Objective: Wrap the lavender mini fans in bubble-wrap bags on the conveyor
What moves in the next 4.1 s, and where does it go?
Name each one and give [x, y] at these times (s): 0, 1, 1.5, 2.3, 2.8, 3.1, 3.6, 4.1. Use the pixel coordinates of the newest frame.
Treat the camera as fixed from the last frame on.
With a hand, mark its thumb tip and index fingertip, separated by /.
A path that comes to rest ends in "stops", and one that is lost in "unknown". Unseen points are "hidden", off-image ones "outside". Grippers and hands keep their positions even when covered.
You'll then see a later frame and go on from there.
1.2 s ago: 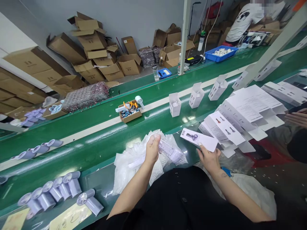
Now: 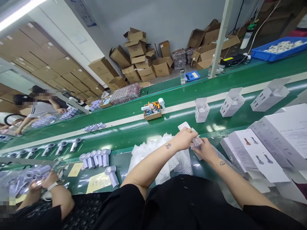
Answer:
lavender mini fan: [196, 142] [199, 160] hidden hidden hidden hidden hidden hidden
bubble-wrap bag: [197, 142] [199, 160] hidden hidden hidden hidden hidden hidden
white product box: [191, 137] [196, 157] [190, 137] [183, 115] stops
lavender mini fan: [112, 176] [112, 176] [109, 175] [200, 155] [215, 177] [207, 169] [206, 178] [203, 182]
bubble-wrap bag: [186, 162] [186, 162] [186, 162] [186, 162] [195, 144] [192, 147] [194, 148] [185, 152]
left hand: [191, 139]/[195, 137] [197, 168]/[196, 160] [120, 160]/[120, 162] [190, 157]/[191, 162] [197, 152]/[199, 153] [190, 156]/[192, 154] [193, 160]/[193, 160] [185, 168]/[187, 170]
right hand: [194, 148]/[196, 138] [196, 169]/[194, 151] unknown

